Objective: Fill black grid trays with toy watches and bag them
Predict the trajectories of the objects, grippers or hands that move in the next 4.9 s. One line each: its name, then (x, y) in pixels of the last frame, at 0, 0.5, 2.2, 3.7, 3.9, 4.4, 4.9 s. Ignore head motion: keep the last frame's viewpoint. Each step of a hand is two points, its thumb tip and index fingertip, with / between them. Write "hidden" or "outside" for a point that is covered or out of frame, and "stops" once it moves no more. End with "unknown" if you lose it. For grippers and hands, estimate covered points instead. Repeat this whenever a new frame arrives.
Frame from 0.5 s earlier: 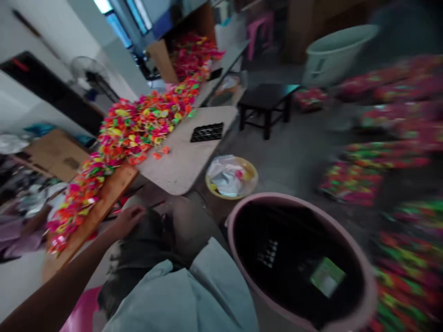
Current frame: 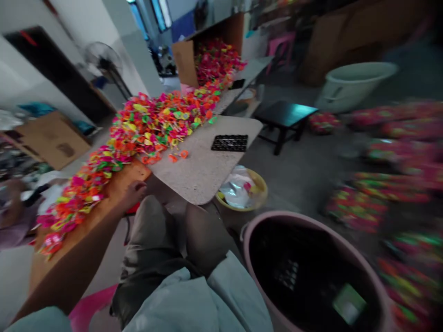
black grid tray: (230, 143) (230, 143) (205, 182) (205, 184) stops
orange toy watch: (183, 155) (183, 155) (192, 162) (175, 158) (172, 160) (172, 163) (174, 163)
left hand: (146, 187)/(146, 187) (160, 200)/(162, 200) (173, 194)/(175, 182) stops

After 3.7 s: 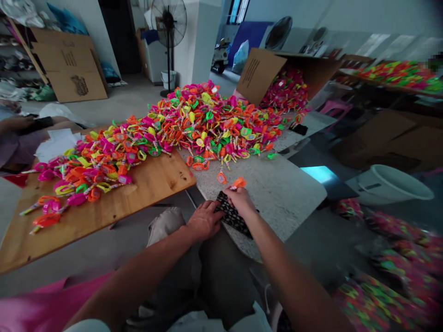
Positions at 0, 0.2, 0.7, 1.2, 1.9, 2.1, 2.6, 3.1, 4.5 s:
orange toy watch: (239, 184) (236, 184) (228, 185) stops
orange toy watch: (221, 177) (221, 177) (221, 177) (221, 177) (252, 176) (240, 180) (234, 183) stops
left hand: (219, 223)/(226, 215) (220, 223)/(226, 215) (219, 223)/(227, 215) (220, 223)/(225, 213) (217, 223)/(225, 213) (218, 222)/(226, 213) (218, 206)/(223, 199) (224, 194)/(220, 193) (197, 168)/(200, 165)
right hand: (223, 189)/(224, 192) (222, 190)/(222, 191) (220, 191)/(222, 197) (231, 185)/(226, 183) (239, 184)/(238, 187) (229, 189)/(229, 191) (226, 191)/(226, 196) (227, 192)/(225, 195) (249, 207)/(244, 202)

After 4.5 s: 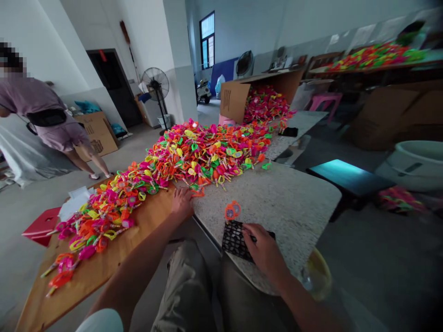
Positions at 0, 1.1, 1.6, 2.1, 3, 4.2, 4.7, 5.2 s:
orange toy watch: (198, 194) (258, 224) (246, 215) (243, 214) (236, 217) (236, 216) (231, 211) (231, 210)
left hand: (192, 198)/(194, 195) (213, 232)/(221, 227) (230, 223)/(227, 221) (230, 224)/(228, 222) (227, 225)/(226, 223) (192, 198)/(190, 194) (192, 190)/(193, 183) (198, 201)/(200, 196)
right hand: (246, 232)/(241, 227) (246, 238)/(246, 243) (238, 225)/(237, 229) (237, 225)/(235, 230) (232, 228)/(232, 229) (231, 228)/(235, 230) (228, 223)/(230, 223) (248, 222)/(245, 211)

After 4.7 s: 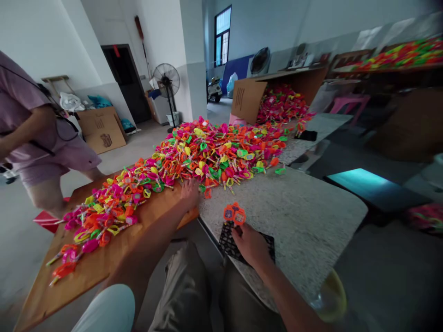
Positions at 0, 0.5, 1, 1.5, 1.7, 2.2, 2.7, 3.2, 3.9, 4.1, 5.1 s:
green toy watch: hidden (206, 198) (265, 226) (251, 211) (251, 213) (250, 215) stops
orange toy watch: hidden hidden hidden hidden hidden hidden hidden (199, 197) (267, 224) (260, 218) (258, 220)
left hand: (198, 191)/(199, 183) (204, 203)/(206, 198) (230, 226)/(236, 213) (226, 223)/(226, 219) (227, 223)/(226, 220) (228, 223)/(225, 223) (197, 192)/(196, 187) (201, 205)/(203, 202) (218, 222)/(220, 214) (226, 222)/(226, 216) (226, 223)/(227, 221)
right hand: (235, 229)/(237, 229) (259, 231)/(256, 218) (253, 233)/(250, 233) (240, 220)/(239, 229) (242, 222)/(241, 227) (241, 223)/(241, 225) (248, 229)/(244, 226) (254, 239)/(252, 225) (255, 232)/(252, 232) (247, 228)/(248, 232) (244, 227)/(244, 235)

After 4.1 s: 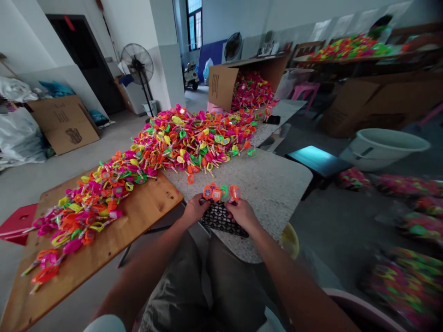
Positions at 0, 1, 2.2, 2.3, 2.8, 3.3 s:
orange toy watch: (235, 194) (233, 195) (228, 202) stops
orange toy watch: hidden hidden (190, 178) (190, 178) (211, 215) (248, 195)
left hand: (208, 202)/(208, 197) (208, 203)/(209, 202) (192, 184)/(190, 180) (192, 183)/(191, 182) (208, 217)/(207, 222) (203, 200)/(203, 198)
right hand: (226, 204)/(226, 207) (224, 204)/(223, 210) (227, 208)/(225, 207) (231, 209)/(228, 205) (224, 223)/(219, 208) (235, 205)/(233, 208)

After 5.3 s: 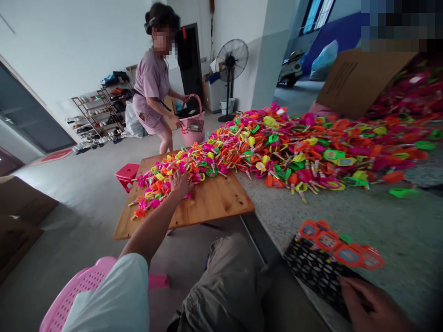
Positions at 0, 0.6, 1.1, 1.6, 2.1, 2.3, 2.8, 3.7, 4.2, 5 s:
black grid tray: (327, 279) (328, 279) (328, 279) (331, 285) (341, 285) (347, 289) (355, 292) (316, 272) (314, 268) (330, 275)
pink toy watch: hidden hidden (223, 196) (223, 196) (223, 196) (229, 190) (372, 287) (378, 269) (358, 259) (378, 268)
orange toy watch: hidden (223, 186) (233, 188) (233, 188) (233, 188) (233, 188) (233, 188) (233, 188) (233, 188) (276, 242)
left hand: (194, 182)/(187, 172) (225, 190)/(223, 181) (195, 185)/(198, 181) (203, 191)/(207, 184) (215, 193)/(219, 188) (221, 191)/(222, 189) (360, 300)/(360, 302) (293, 234)/(292, 232) (293, 235)/(294, 233) (284, 246)/(276, 243)
right hand: (344, 284)/(342, 280) (338, 285)/(336, 281) (346, 288)/(341, 281) (357, 301)/(350, 291) (359, 307)/(344, 297) (365, 311)/(348, 298) (342, 299)/(331, 287) (348, 268)/(342, 275) (340, 266)/(339, 273) (354, 301)/(351, 273)

